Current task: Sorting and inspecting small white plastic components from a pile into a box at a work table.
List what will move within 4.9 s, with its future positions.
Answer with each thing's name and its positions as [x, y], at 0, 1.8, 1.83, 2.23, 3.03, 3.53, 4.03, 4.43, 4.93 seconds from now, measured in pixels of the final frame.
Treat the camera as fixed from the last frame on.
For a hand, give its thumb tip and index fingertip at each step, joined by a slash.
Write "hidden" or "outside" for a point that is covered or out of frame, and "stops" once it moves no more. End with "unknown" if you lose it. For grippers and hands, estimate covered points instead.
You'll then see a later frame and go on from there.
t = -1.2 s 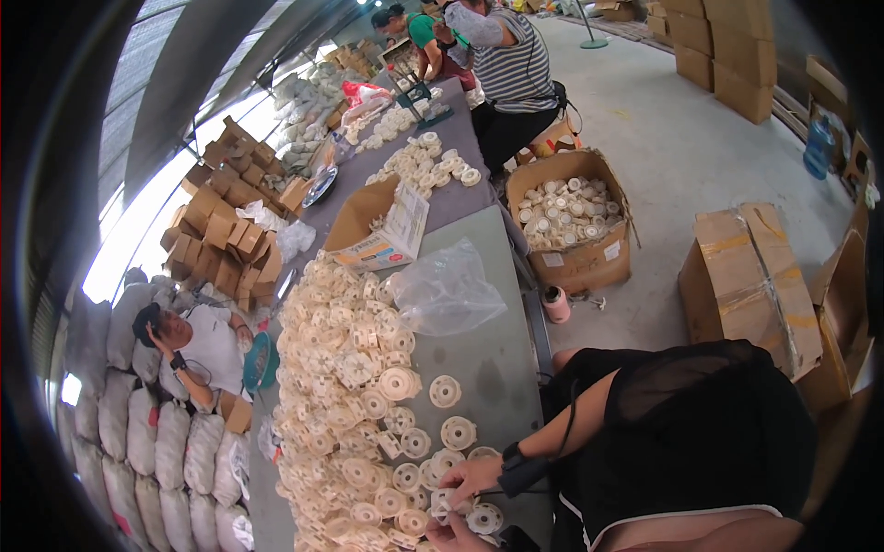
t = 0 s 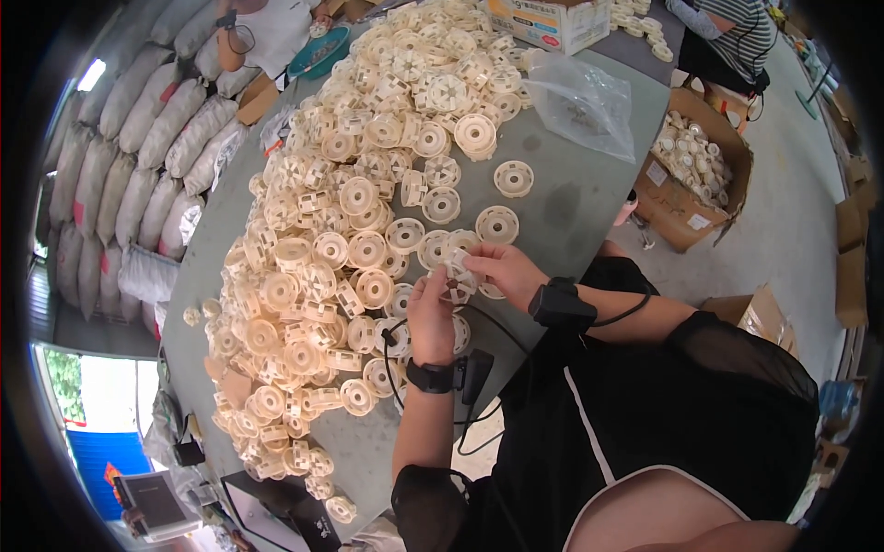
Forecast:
round cream plastic housing: [461, 268] [472, 249] [472, 248] [473, 201] [470, 211] stops
white star-shaped plastic insert: [460, 279] hidden hidden [465, 298] [492, 192] [582, 89] [567, 145] [573, 112] [539, 19]
left hand: [436, 267]/[445, 269] [464, 271]/[451, 255] [458, 271]/[447, 257] [454, 279]/[452, 273] [447, 278]/[437, 262] [447, 282]/[441, 266] [455, 285]/[455, 271] [463, 287]/[464, 273] [459, 291]/[465, 284]
right hand: [466, 260]/[461, 261] [486, 227]/[474, 238] [486, 225]/[475, 235] [479, 204]/[477, 204] [509, 196]/[508, 197] [593, 99]/[583, 99] [578, 147]/[577, 146] [582, 109]/[576, 111] [560, 22]/[555, 25]

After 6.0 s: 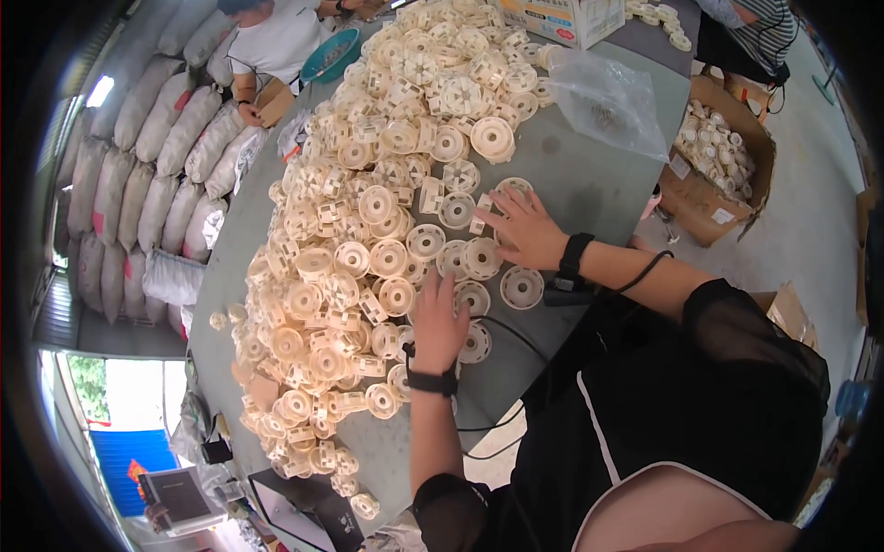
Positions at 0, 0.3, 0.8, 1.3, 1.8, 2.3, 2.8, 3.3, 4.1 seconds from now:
round cream plastic housing: [454, 259] [451, 254] [431, 273] [457, 274] [467, 282] [468, 274] [476, 277] [471, 275] [461, 275]
left hand: [467, 304]/[453, 274] [453, 281]/[450, 267] [433, 305]/[433, 293] [435, 293]/[440, 282] [461, 301]/[441, 288] [458, 291]/[442, 285] [468, 293]/[450, 280] [460, 289]/[444, 275] [443, 277]/[441, 278]
right hand: [502, 254]/[480, 213] [513, 257]/[496, 213] [504, 262]/[489, 220] [472, 275]/[459, 251] [474, 297]/[486, 276] [469, 292]/[481, 273] [475, 291]/[479, 269] [472, 268]/[471, 270] [468, 284]/[463, 272]

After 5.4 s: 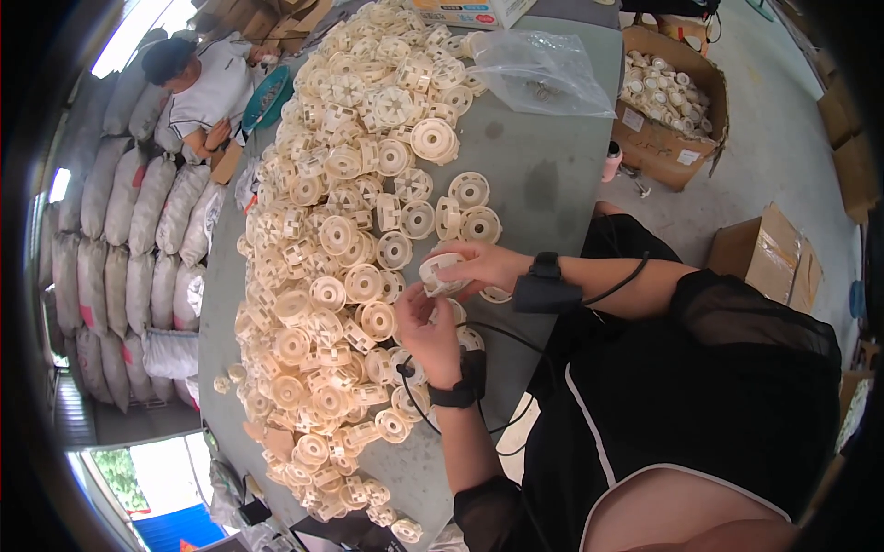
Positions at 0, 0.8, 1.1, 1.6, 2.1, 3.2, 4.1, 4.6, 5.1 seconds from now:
round cream plastic housing: [443, 273] [466, 288] [460, 264] [459, 253] hidden [473, 285] stops
white star-shaped plastic insert: hidden [463, 294] [451, 291] [452, 287] [420, 285] [497, 211] [537, 183] stops
left hand: [439, 295]/[424, 284] [456, 297]/[443, 285] [459, 293]/[443, 285] [453, 292]/[440, 275] [424, 297]/[416, 285] [450, 282]/[436, 270] [499, 246]/[487, 223] [539, 145]/[536, 120] [526, 170]/[523, 145]
right hand: [440, 270]/[428, 263] [448, 263]/[437, 268] [445, 273]/[440, 269] [444, 232]/[436, 238] [435, 280]/[425, 255] [504, 229]/[495, 211] [535, 107]/[520, 115] [555, 96]/[551, 85] [550, 109]/[547, 113]

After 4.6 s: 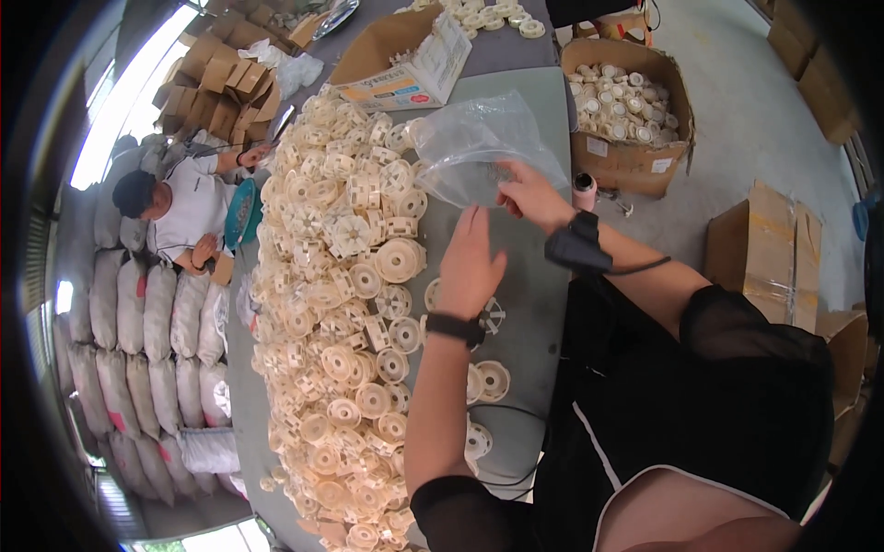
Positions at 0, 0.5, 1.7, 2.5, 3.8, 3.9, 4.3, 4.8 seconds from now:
clear plastic bag: [483, 146] [476, 166] [483, 176] stops
round cream plastic housing: hidden hidden [456, 327] [453, 352] [440, 338] stops
white star-shaped plastic insert: hidden hidden hidden [451, 362] [449, 376] [448, 377] [441, 378] [458, 365]
left hand: [497, 246]/[488, 221] [489, 279]/[481, 253] [450, 344]/[446, 340] [453, 371]/[436, 371] [433, 368]/[427, 356] [433, 369]/[425, 358] [427, 369]/[420, 359] [447, 349]/[442, 332]
right hand: [503, 183]/[498, 166] [497, 211]/[497, 210] [489, 309]/[472, 271] [468, 364]/[451, 337] [444, 323]/[440, 325] [443, 324]/[440, 324] [452, 353]/[443, 342] [459, 328]/[449, 318]

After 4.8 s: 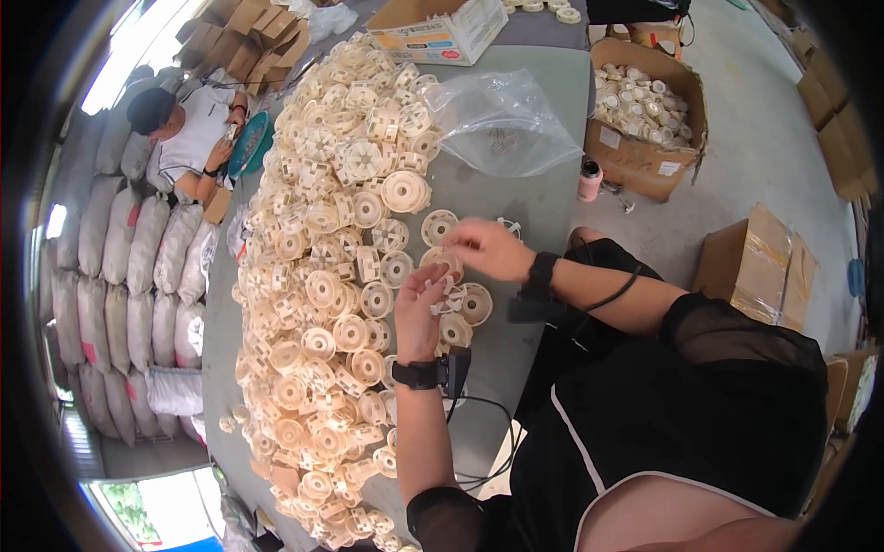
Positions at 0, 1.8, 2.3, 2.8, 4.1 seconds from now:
white star-shaped plastic insert: [447, 298] [471, 201] stops
left hand: [439, 282]/[436, 266] [456, 284]/[436, 268] [456, 285]/[438, 279] [465, 280]/[451, 272] [453, 280]/[451, 264]
right hand: [455, 261]/[446, 251] [477, 275]/[462, 256] [480, 277]/[472, 268] [474, 265]/[473, 265] [469, 252]/[466, 251]

